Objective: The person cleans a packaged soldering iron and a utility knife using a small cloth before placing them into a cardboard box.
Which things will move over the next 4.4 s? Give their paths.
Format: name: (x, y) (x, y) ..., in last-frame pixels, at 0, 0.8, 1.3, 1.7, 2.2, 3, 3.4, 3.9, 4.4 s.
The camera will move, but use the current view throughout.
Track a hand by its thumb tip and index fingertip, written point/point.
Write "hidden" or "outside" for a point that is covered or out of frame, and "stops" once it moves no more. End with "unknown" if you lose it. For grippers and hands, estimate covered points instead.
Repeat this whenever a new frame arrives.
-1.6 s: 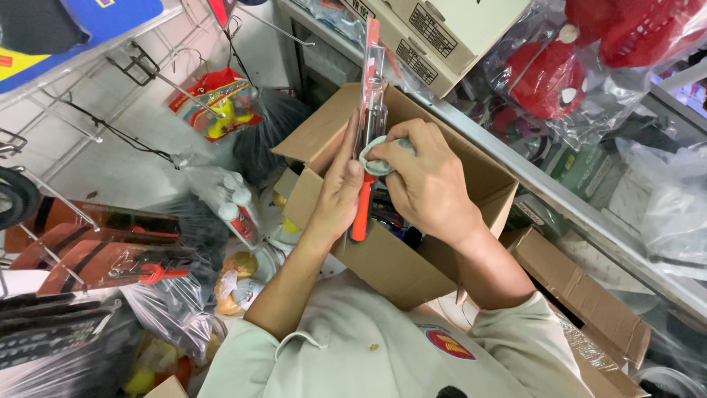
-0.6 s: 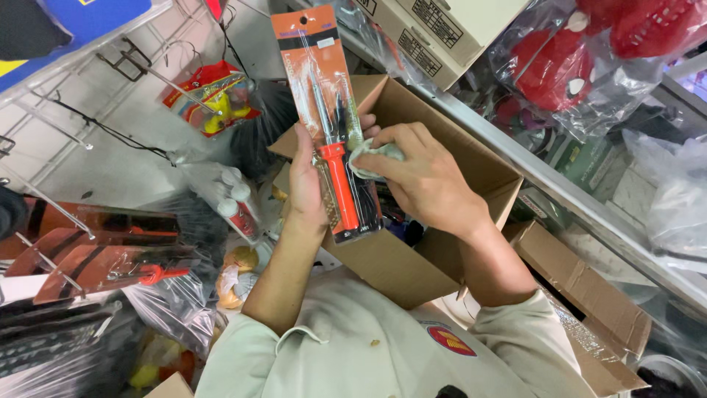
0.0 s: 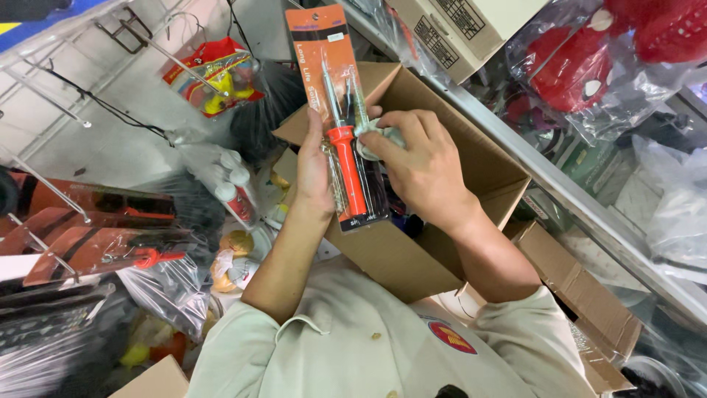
soldering iron in orange blister pack: (337, 119) (306, 107) (351, 123) (361, 136) (348, 138) (373, 118) (355, 107) (318, 94) (311, 95)
small pale green cloth: (378, 142) (376, 188) (426, 97) (417, 92) (404, 121) (382, 81) (367, 128) (408, 171) (421, 195)
left hand: (304, 111)/(354, 98) (272, 96)/(323, 80) (319, 110)/(373, 100) (329, 119)/(384, 119) (318, 115)/(363, 118) (347, 107)/(385, 111) (336, 100)/(363, 81) (272, 75)/(320, 67) (267, 78)/(309, 73)
right hand: (384, 158)/(363, 143) (400, 193)/(376, 185) (433, 120)/(420, 90) (417, 121)/(402, 98) (383, 165)/(375, 147) (384, 120)/(363, 94) (376, 150)/(352, 134) (412, 192)/(394, 166) (397, 207)/(413, 167)

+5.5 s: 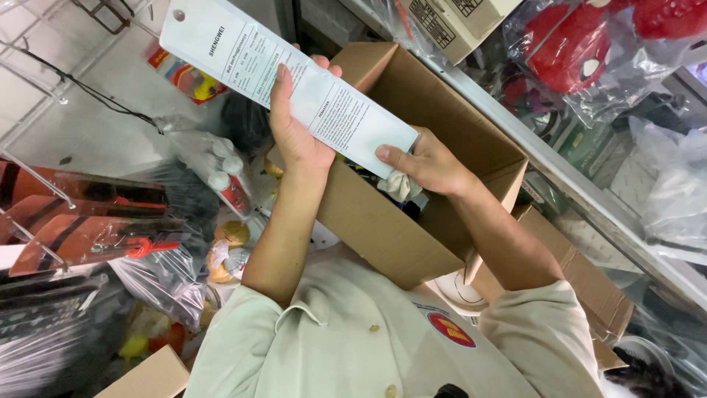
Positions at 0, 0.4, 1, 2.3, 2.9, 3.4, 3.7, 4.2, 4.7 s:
soldering iron in orange blister pack: (293, 86) (316, 95) (392, 152) (393, 155) (394, 150) (395, 151) (395, 155) (393, 154) (389, 153)
small pale green cloth: (400, 184) (439, 161) (449, 123) (451, 100) (453, 99) (452, 105) (461, 114) (457, 118) (450, 119)
left hand: (280, 73)/(297, 49) (320, 85)/(347, 74) (377, 133)/(413, 156) (377, 137)/(407, 147) (373, 126)/(412, 149) (375, 125)/(414, 152) (385, 132)/(413, 150) (383, 126)/(418, 150) (372, 119)/(419, 149)
right hand: (381, 151)/(370, 140) (443, 121)/(425, 132) (441, 63)/(438, 70) (442, 81)/(447, 59) (444, 71)/(450, 46) (439, 75)/(446, 41) (457, 66)/(452, 51) (460, 61)/(453, 67) (450, 65)/(444, 69)

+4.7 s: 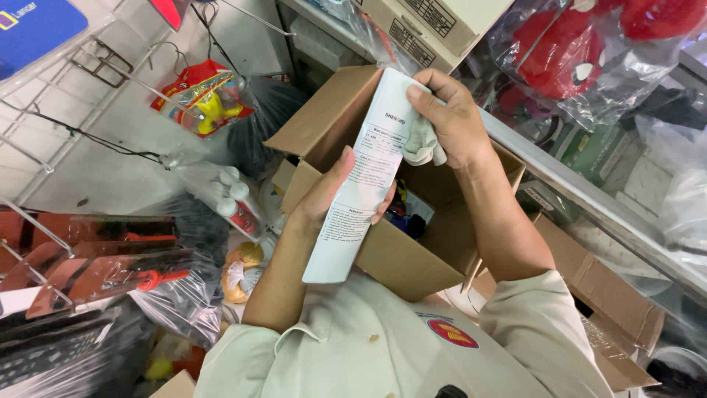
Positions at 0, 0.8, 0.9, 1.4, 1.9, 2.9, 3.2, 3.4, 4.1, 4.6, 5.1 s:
soldering iron in orange blister pack: (366, 177) (364, 177) (363, 161) (343, 140) (370, 144) (242, 253) (176, 309) (163, 330) (154, 317) (141, 290) (141, 283)
small pale green cloth: (422, 139) (418, 137) (423, 120) (352, 118) (404, 164) (303, 269) (206, 308) (179, 334) (179, 319) (183, 293) (193, 255)
left hand: (345, 147)/(395, 170) (343, 141)/(396, 168) (334, 129)/(387, 147) (314, 109)/(354, 104) (361, 127)/(359, 105) (286, 294)/(238, 258) (242, 327)/(199, 300) (228, 332)/(195, 317) (215, 329)/(190, 320) (200, 298)/(171, 293) (222, 295)/(163, 296)
right hand: (414, 91)/(411, 95) (408, 90)/(406, 93) (446, 63)/(439, 58) (371, 146)/(350, 126) (382, 160)/(386, 107) (259, 251)/(242, 218) (157, 299)/(153, 286) (139, 331)/(127, 318) (128, 309)/(122, 299) (121, 277)/(109, 269) (148, 237)/(148, 220)

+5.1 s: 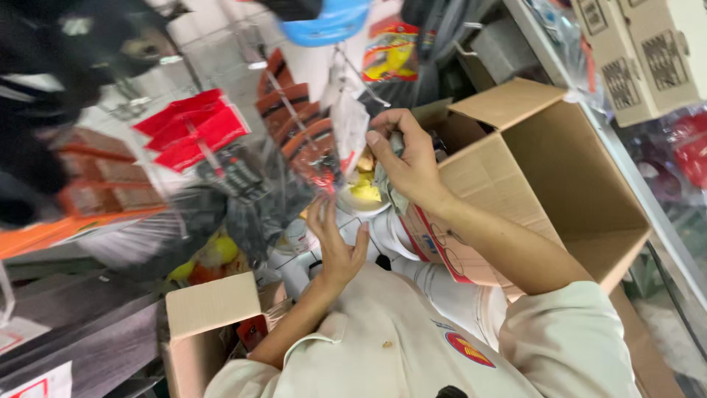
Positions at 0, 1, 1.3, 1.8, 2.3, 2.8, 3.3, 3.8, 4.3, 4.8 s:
small pale green cloth: (391, 171) (671, 232) (652, 228) hidden hidden hidden outside (687, 142) (690, 153) (693, 174)
utility knife in yellow and black pack: hidden (549, 191) (549, 191) (549, 191) (555, 189) outside outside outside outside outside
left hand: (365, 221)/(330, 192) (581, 183)/(591, 161) (587, 160)/(603, 141) (590, 159)/(607, 133) (582, 156)/(593, 129) (666, 151)/(648, 81) (607, 121)/(630, 125) (615, 133)/(632, 149) (633, 128)/(639, 111) (625, 101)/(645, 85)
right hand: (369, 135)/(374, 122) (632, 238)/(660, 224) (631, 219)/(637, 208) (498, 205)/(496, 200) (502, 215)/(506, 206) (647, 203)/(671, 188) (685, 154)/outside (679, 164)/(702, 149) (667, 150)/(689, 134) (678, 163)/(692, 151)

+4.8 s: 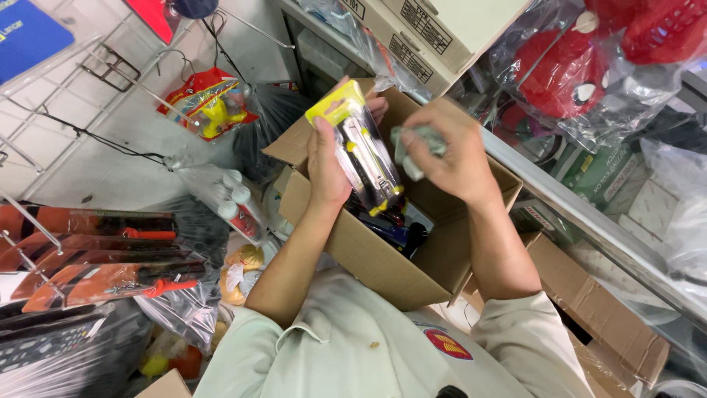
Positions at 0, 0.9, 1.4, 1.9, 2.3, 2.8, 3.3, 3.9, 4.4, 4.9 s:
small pale green cloth: (418, 149) (419, 132) (406, 143) (362, 155) (392, 178) (392, 156) (443, 108) (386, 171) (338, 224) (232, 295)
utility knife in yellow and black pack: (357, 149) (309, 117) (346, 125) (334, 132) (298, 120) (308, 105) (323, 128) (323, 144) (223, 234) (132, 329)
left hand: (315, 118)/(350, 81) (241, 90)/(268, 42) (302, 94)/(311, 49) (298, 92)/(311, 52) (225, 88)/(241, 51) (224, 105)/(252, 71) (293, 111)/(337, 79) (349, 125)/(308, 78) (294, 230)/(265, 195) (228, 274)/(204, 262)
right hand: (403, 143)/(404, 130) (405, 129)/(410, 112) (382, 142)/(394, 125) (359, 172)/(354, 157) (378, 175)/(376, 166) (375, 137)/(375, 109) (424, 108)/(443, 89) (352, 192)/(353, 145) (317, 256)/(313, 218) (230, 302)/(154, 273)

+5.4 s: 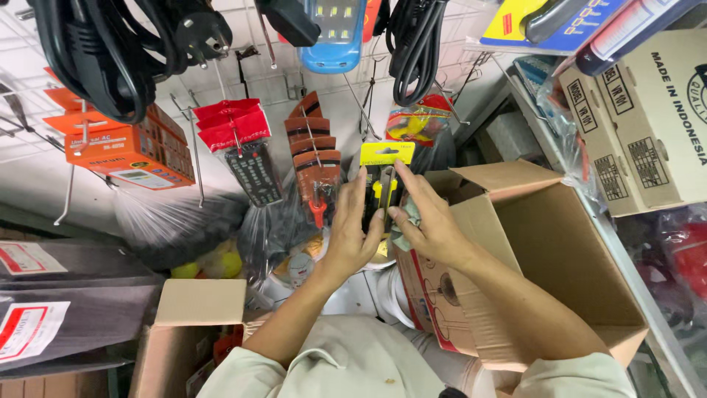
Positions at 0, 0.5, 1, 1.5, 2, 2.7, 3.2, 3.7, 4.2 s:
small pale green cloth: (409, 217) (397, 210) (393, 209) (392, 206) (392, 205) (379, 175) (445, 212) (564, 283) (559, 293)
utility knife in yellow and black pack: (383, 186) (373, 180) (369, 181) (370, 183) (371, 184) (357, 150) (332, 136) stops
left hand: (380, 213)/(362, 169) (368, 204)/(351, 161) (366, 204)/(347, 162) (365, 204)/(348, 161) (365, 204)/(347, 161) (375, 192)/(354, 146) (412, 223)/(436, 204) (515, 236)/(527, 213) (518, 241)/(530, 215)
right hand: (392, 212)/(398, 163) (382, 203)/(386, 149) (379, 202)/(380, 149) (379, 202)/(381, 148) (380, 204)/(382, 150) (369, 173)/(365, 123) (433, 230)/(432, 200) (543, 270)/(556, 266) (545, 282)/(548, 274)

